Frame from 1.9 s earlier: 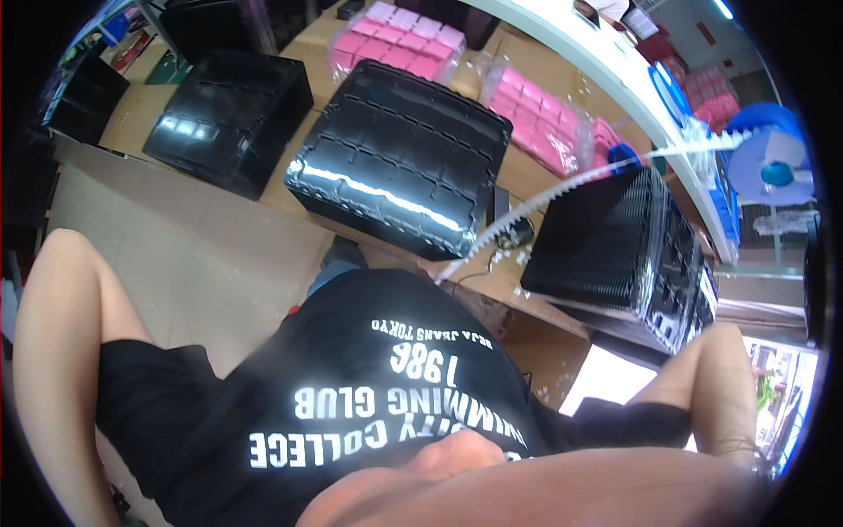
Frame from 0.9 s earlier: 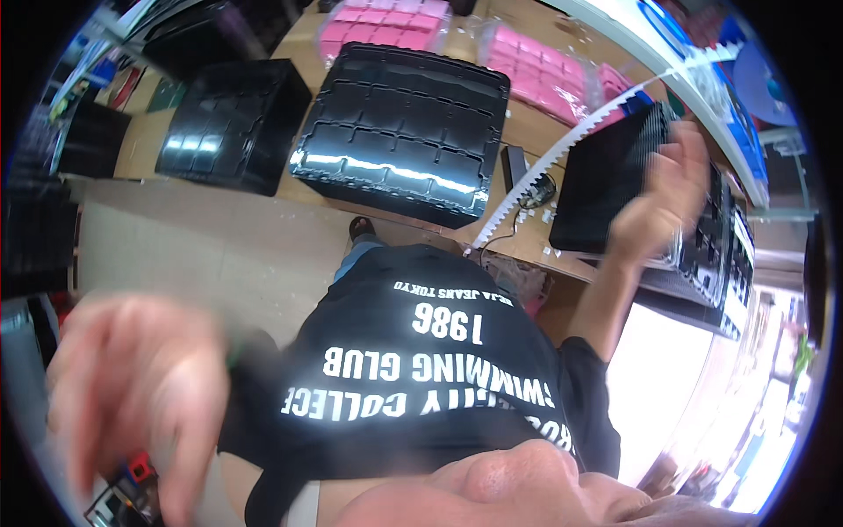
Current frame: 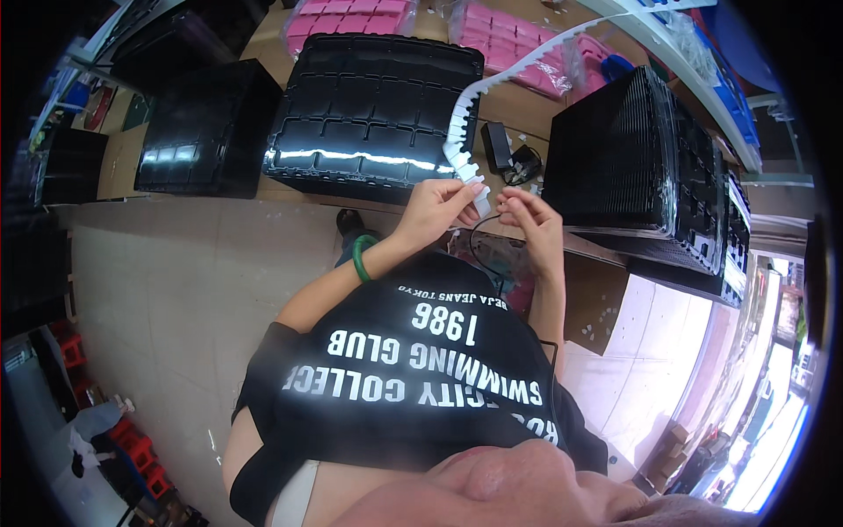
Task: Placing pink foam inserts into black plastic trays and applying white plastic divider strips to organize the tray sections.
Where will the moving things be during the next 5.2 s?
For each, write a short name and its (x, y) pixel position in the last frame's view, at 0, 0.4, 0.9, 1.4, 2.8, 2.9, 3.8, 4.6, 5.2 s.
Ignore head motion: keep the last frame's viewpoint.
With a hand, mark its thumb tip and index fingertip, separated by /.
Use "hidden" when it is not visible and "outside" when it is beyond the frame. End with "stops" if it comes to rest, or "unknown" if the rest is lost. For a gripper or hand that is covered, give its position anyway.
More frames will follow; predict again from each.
long white adhesive tab strip: (507, 72) (490, 110) (578, 175) (548, 138) (526, 155) (526, 151) (527, 185) (547, 237) (536, 248)
small white adhesive tab: hidden (431, 293) (395, 253) (388, 263) (464, 343) hidden hidden hidden hidden
small white adhesive tab: hidden hidden hidden hidden hidden hidden (335, 336) (280, 310) (283, 318)
left hand: (481, 185)/(485, 197) (429, 271)/(445, 277) (456, 329)/(452, 336) (444, 329)/(441, 337) (400, 325)/(415, 329) (399, 321)/(416, 325) (392, 363)/(395, 368) (369, 358)/(373, 362) (370, 361)/(374, 364)
right hand: (515, 193)/(508, 183) (444, 295)/(447, 290) (400, 250)/(405, 244) (393, 257)/(396, 254) (465, 343)/(466, 339) (476, 347)/(480, 342) (335, 337)/(337, 331) (280, 308)/(282, 302) (288, 321)/(291, 316)

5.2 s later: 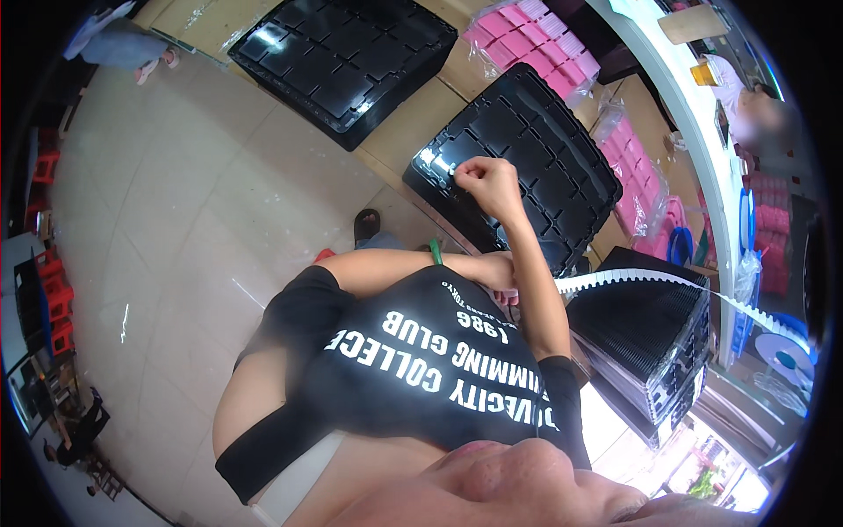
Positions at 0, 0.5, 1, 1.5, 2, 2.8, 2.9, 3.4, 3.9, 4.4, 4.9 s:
long white adhesive tab strip: (632, 274) (645, 274) (640, 276) (631, 287) (614, 326) (566, 358) (568, 342) (557, 340) (559, 348) (559, 341) (556, 354)
small white adhesive tab: hidden hidden (538, 318) (566, 187) (511, 372) hidden hidden hidden hidden hidden hidden
left hand: (525, 291)/(518, 298) (531, 303)/(535, 302) (509, 309)/(514, 302) (499, 310)/(507, 302) (497, 334)/(506, 321) (497, 318)/(503, 310) (494, 307)/(499, 302) (488, 317)/(493, 311) (502, 304)/(508, 293) (502, 292)/(504, 283) (498, 307)/(503, 300)
right hand: (463, 180)/(464, 177) (537, 350)/(540, 343) (541, 324)/(540, 322) (571, 189)/(574, 187) (524, 374)/(524, 367) (528, 291)/(531, 284) (524, 277)/(528, 270) (515, 275)/(521, 268) (514, 271)/(518, 265) (512, 277)/(514, 271) (525, 293)/(528, 287)

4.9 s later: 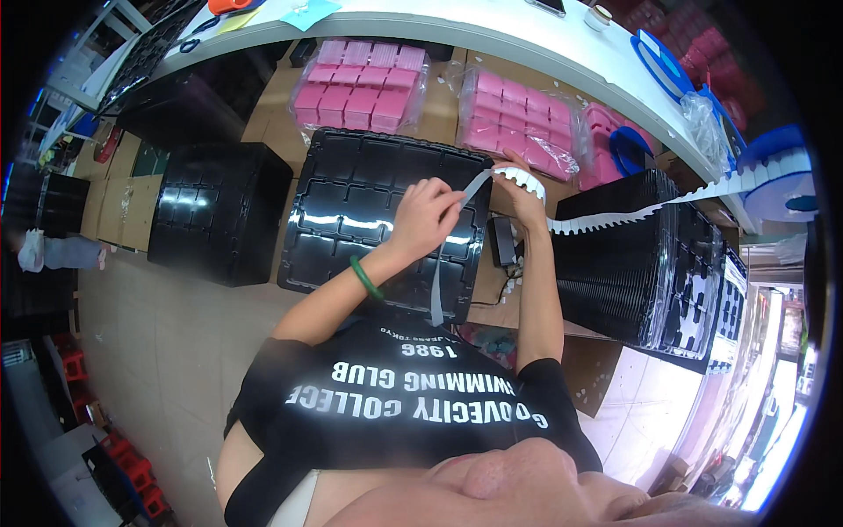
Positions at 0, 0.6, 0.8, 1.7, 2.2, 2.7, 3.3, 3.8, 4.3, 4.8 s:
long white adhesive tab strip: (586, 223) (579, 207) (554, 169) hidden hidden hidden hidden hidden hidden hidden
small white adhesive tab: hidden hidden (486, 278) (514, 250) (527, 245) (604, 232) (668, 281) (694, 294) (737, 247) (748, 288)
dark-handled scissors: (194, 37) (194, 37) (194, 37) (194, 37) (281, 6) hidden hidden hidden hidden hidden
left hand: (459, 209)/(461, 198) (463, 266)/(469, 255) (468, 292)/(475, 280) (281, 50)/(262, 42) outside/(321, 8) outside outside outside unknown
right hand: (494, 178)/(493, 170) (479, 267)/(464, 253) (491, 282)/(480, 273) (523, 253)/(519, 252) (533, 247)/(530, 246) (614, 235)/(609, 231) (675, 284)/(670, 281) (703, 299)/(698, 295) (750, 260)/(739, 253) (747, 288)/(741, 280)

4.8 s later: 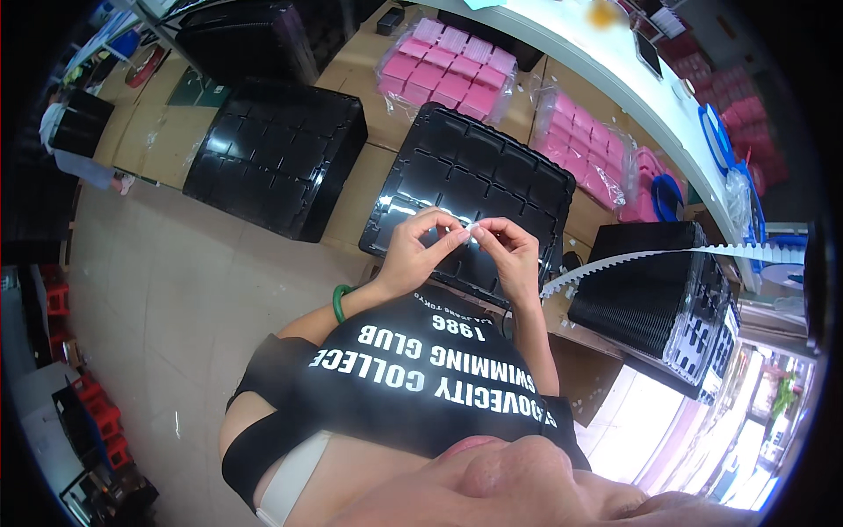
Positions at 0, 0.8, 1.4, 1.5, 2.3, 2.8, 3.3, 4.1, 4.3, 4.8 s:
small white adhesive tab: (470, 229) (460, 133) (460, 133) (460, 133) (469, 131) (478, 135) (483, 133) (612, 186) hidden hidden
pink foam grid sheet: (448, 70) (448, 70) (448, 70) (448, 70) (448, 70) (448, 70) (448, 70) (448, 70) (448, 70) (493, 90)
left hand: (464, 237)/(459, 236) (398, 236)/(401, 230) (406, 232)/(405, 223) (405, 232)/(404, 222) (403, 231)/(406, 226) (405, 248)/(410, 243) (406, 259)/(410, 255) (413, 289)/(421, 282) (489, 97)/(485, 91) (501, 17)/(493, 2)
right hand: (479, 232)/(477, 227) (466, 131)/(469, 127) (468, 130)/(470, 128) (467, 129)/(471, 126) (479, 133)/(481, 132) (486, 134)/(490, 132) (495, 132)/(498, 128) (619, 197)/(617, 195) (668, 410)/(669, 412) outside

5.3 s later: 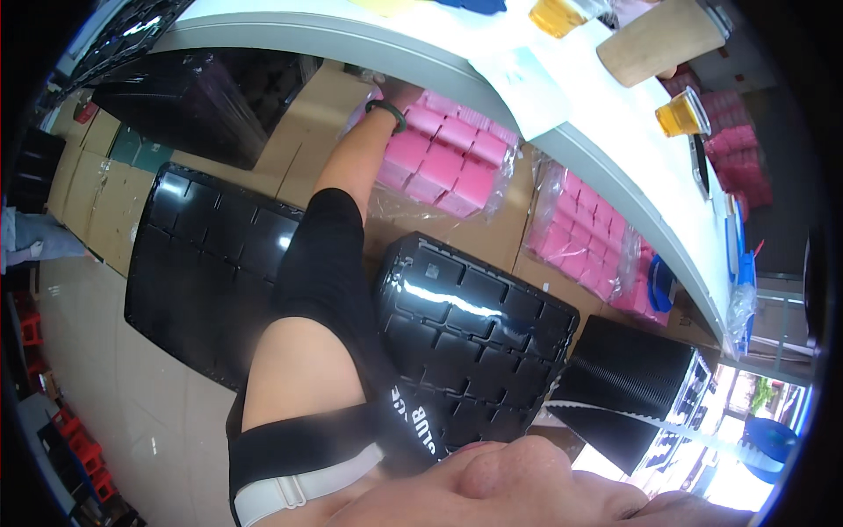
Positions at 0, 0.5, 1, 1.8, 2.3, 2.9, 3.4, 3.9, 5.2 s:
pink foam grid sheet: (441, 148) (518, 200) (486, 256) (468, 325) (472, 338) (468, 357) (466, 365) (472, 363) (483, 347)
left hand: (422, 71)/(412, 62) (525, 296)/(538, 288) (475, 397)/(500, 402) (464, 465)/(471, 466) (466, 464)/(471, 466) (441, 478)/(448, 476) (432, 482)/(438, 481) (426, 475)/(434, 473) (459, 419)/(463, 415)
right hand: (507, 507)/(512, 504) (568, 483)/(581, 475) (531, 384)/(536, 377) (527, 433)/(526, 431) (527, 463)/(530, 462) (516, 476)/(516, 475) (509, 484)/(509, 484) (504, 479)/(505, 478) (503, 424)/(502, 424)

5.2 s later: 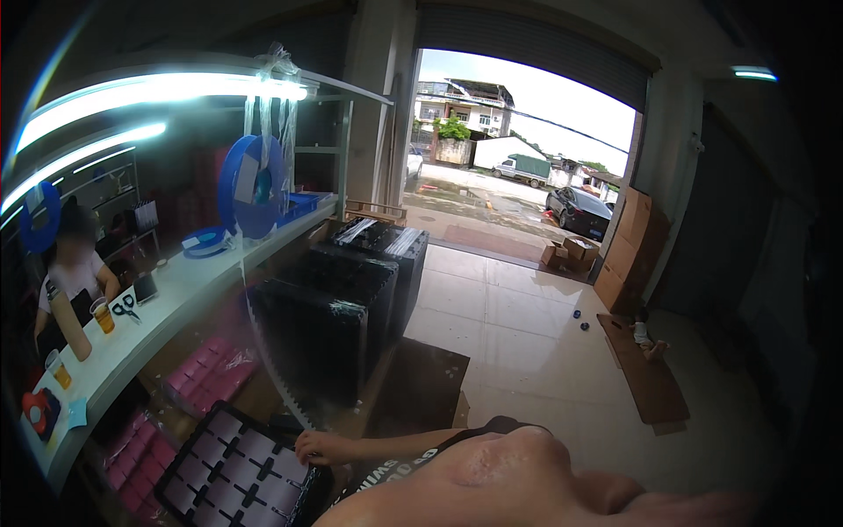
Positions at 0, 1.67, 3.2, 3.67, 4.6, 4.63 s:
pink foam grid sheet: (237, 477) (282, 464) (282, 461) (290, 454) (321, 424) (323, 422)
right hand: (306, 460)/(304, 461) (344, 429)/(338, 429) (343, 442)/(333, 444) (349, 437)/(340, 438) (358, 404)/(350, 387) (359, 402)/(352, 384)

